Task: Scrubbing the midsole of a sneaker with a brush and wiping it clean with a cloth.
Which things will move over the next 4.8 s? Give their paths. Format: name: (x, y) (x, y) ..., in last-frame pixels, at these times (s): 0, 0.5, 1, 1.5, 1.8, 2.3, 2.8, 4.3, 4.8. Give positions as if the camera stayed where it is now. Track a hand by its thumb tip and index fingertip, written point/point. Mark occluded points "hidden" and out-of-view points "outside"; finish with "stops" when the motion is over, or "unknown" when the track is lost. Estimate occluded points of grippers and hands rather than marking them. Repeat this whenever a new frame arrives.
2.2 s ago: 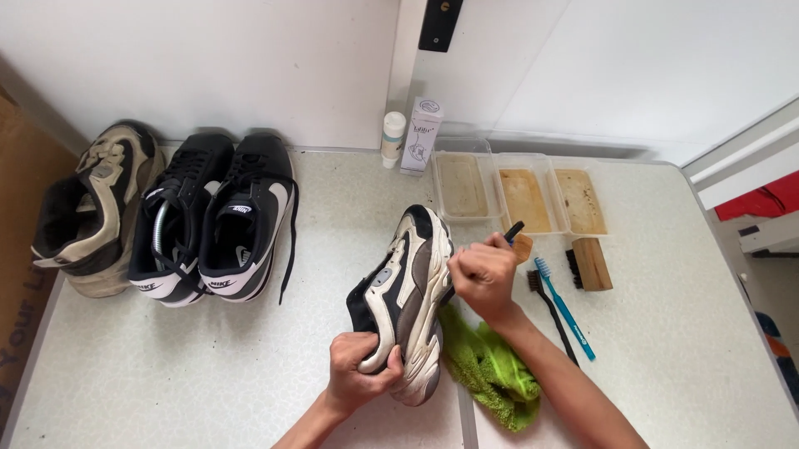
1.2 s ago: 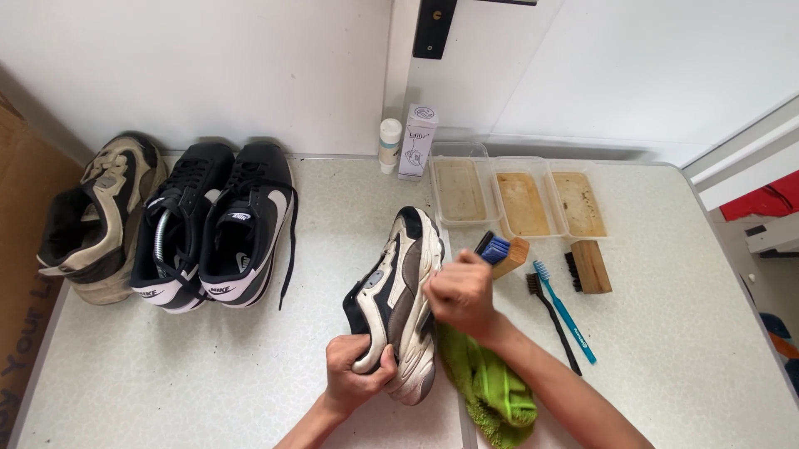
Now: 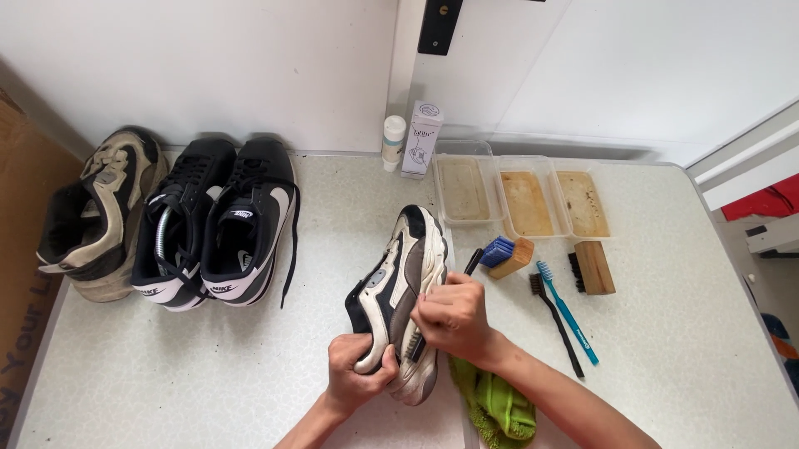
thin black scrubbing brush: (446, 304) (474, 276) (456, 294) (430, 315) (439, 298) (430, 285) (428, 283) (479, 273) (520, 305)
right hand: (417, 296)/(434, 330) (453, 268)/(453, 300) (432, 292)/(442, 324) (399, 313)/(417, 343) (408, 300)/(423, 328) (403, 293)/(415, 320) (404, 291)/(416, 317) (440, 251)/(449, 291) (501, 309)/(506, 298)

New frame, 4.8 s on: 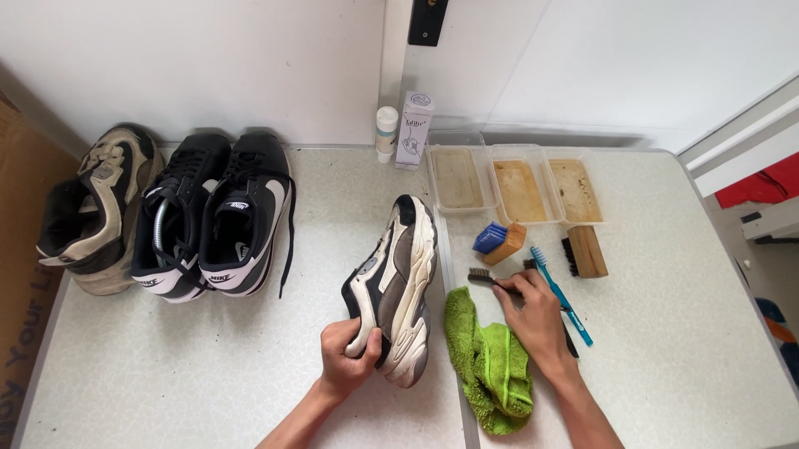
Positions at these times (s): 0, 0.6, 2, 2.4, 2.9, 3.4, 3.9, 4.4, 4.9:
cream, black and grey chunky sneaker: (395, 288) (395, 288) (393, 288) (393, 289) (406, 289) (403, 301) (389, 325) (381, 315) (399, 314)
green microfiber cloth: (489, 363) (462, 384) (423, 298) (456, 344) (471, 346) (474, 355) (457, 356) (461, 341) (461, 341)
left hand: (378, 329)/(356, 354) (377, 327)/(356, 353) (381, 325)/(365, 350) (353, 324)/(338, 339) (375, 325)/(360, 350) (344, 245)/(359, 238) (396, 233)/(423, 224) (375, 214)/(395, 208) (396, 211)/(405, 231)
right hand: (495, 291)/(500, 281) (459, 407)/(454, 343) (408, 306)/(407, 275) (452, 366)/(442, 342) (457, 346)/(452, 282) (465, 353)/(439, 334) (455, 363)/(427, 352) (501, 279)/(495, 275) (495, 292)/(491, 275)

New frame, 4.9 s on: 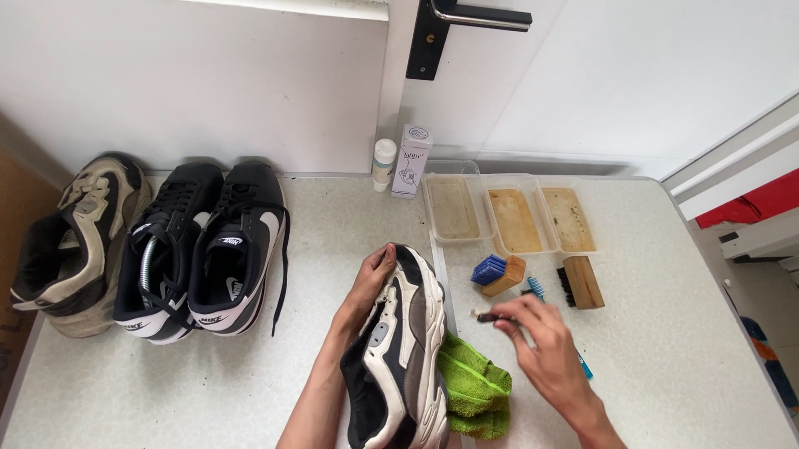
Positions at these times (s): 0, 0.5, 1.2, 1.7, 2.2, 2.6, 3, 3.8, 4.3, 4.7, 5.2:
cream, black and grey chunky sneaker: (397, 352) (384, 349) (391, 372) stops
thin black scrubbing brush: (522, 324) (502, 209) (467, 295) (442, 291) (437, 289) (445, 283) (448, 278) (458, 272) (461, 268) (447, 294) (454, 274)
left hand: (394, 245)/(402, 264) (369, 232)/(406, 252) (410, 255)/(415, 278) (409, 256)/(407, 281) stops
right hand: (495, 329)/(491, 311) (476, 218)/(476, 213) (412, 316)/(454, 327) (408, 298)/(428, 332) (408, 287)/(425, 318) (415, 279)/(430, 309) (420, 273)/(433, 303) (431, 265)/(447, 298) (434, 260)/(452, 291) (417, 289)/(427, 322) (424, 265)/(437, 298)

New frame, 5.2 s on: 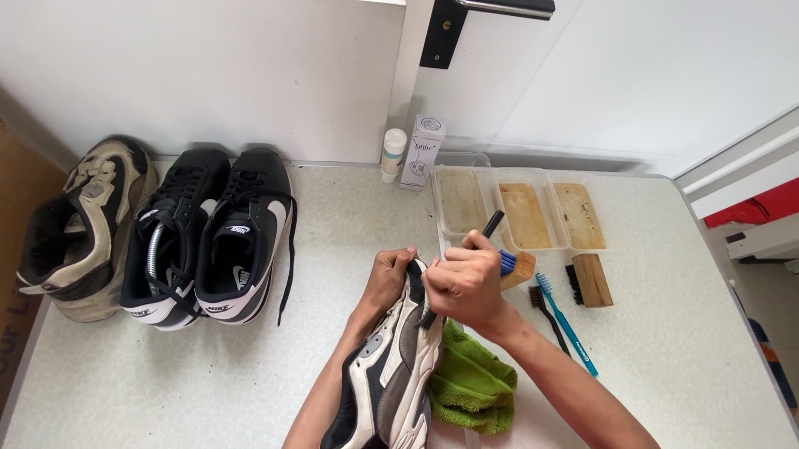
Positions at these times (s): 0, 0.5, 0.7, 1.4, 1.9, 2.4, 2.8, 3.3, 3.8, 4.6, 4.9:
thin black scrubbing brush: (463, 269) (466, 283) (465, 301) (464, 311) (467, 313) (474, 306) (454, 311) (461, 273) (456, 294) (468, 274) (472, 272)
right hand: (435, 259)/(447, 293) (440, 274)/(450, 306) (442, 292)/(451, 327) (436, 301)/(451, 343) (439, 309)/(447, 347) (445, 290)/(451, 327) (424, 310)/(434, 343) (438, 257)/(450, 293) (428, 282)/(451, 318) (444, 262)/(446, 297) (451, 255)/(462, 292)

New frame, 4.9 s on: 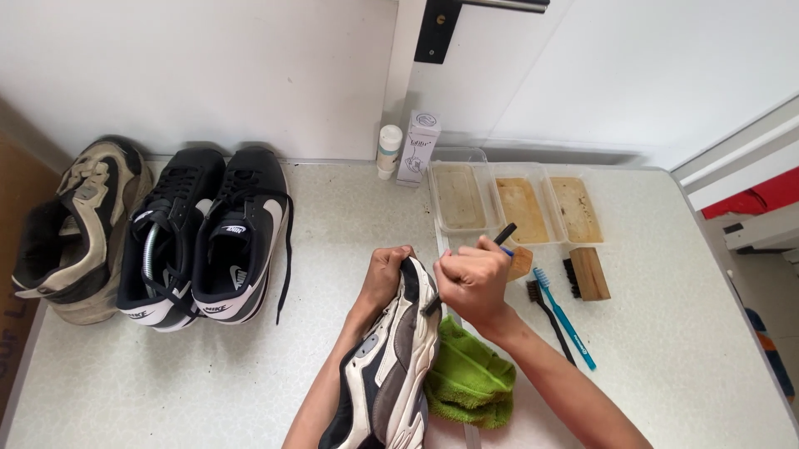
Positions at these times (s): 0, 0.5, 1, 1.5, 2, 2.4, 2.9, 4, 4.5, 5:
thin black scrubbing brush: (469, 268) (467, 317) (454, 304) (457, 259) (455, 277) (463, 274) (464, 271) (456, 292) (467, 262) (456, 301)
right hand: (448, 251)/(460, 289) (438, 311)/(447, 344) (425, 292)/(440, 329) (430, 253)/(446, 285) (427, 273)/(442, 302) (437, 262)/(450, 298) (437, 262)/(451, 299) (425, 284)/(439, 316) (445, 245)/(459, 283) (425, 302)/(437, 334)

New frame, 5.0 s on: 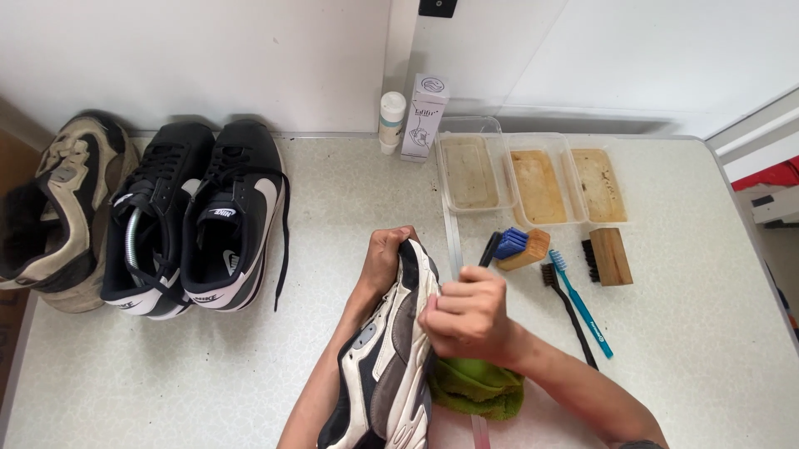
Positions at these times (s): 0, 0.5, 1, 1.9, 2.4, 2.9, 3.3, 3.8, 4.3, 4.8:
thin black scrubbing brush: (464, 297) (460, 306) (470, 273) (473, 263) (481, 256) (509, 295) (512, 285) (514, 291) stops
green microfiber cloth: (477, 385) (477, 385) (477, 385) (477, 385) (477, 385) (477, 385) (477, 385) (477, 385) (508, 323) (438, 319)
left hand: (411, 230)/(418, 257) (405, 231)/(407, 259) (413, 231)/(419, 256) (418, 232)/(420, 259) (414, 233)/(418, 260) (402, 227)/(416, 255) (407, 222)/(423, 251) (409, 221)/(419, 252) (409, 223)/(415, 253) (408, 221)/(400, 252)
right hand: (430, 296)/(444, 330) (424, 317)/(447, 345) (440, 260)/(449, 297) (445, 254)/(453, 288) (454, 241)/(468, 283) (492, 295)/(488, 290) (493, 282)/(491, 272) (515, 362)/(471, 314) (506, 329)/(512, 269) (452, 353)/(428, 272)

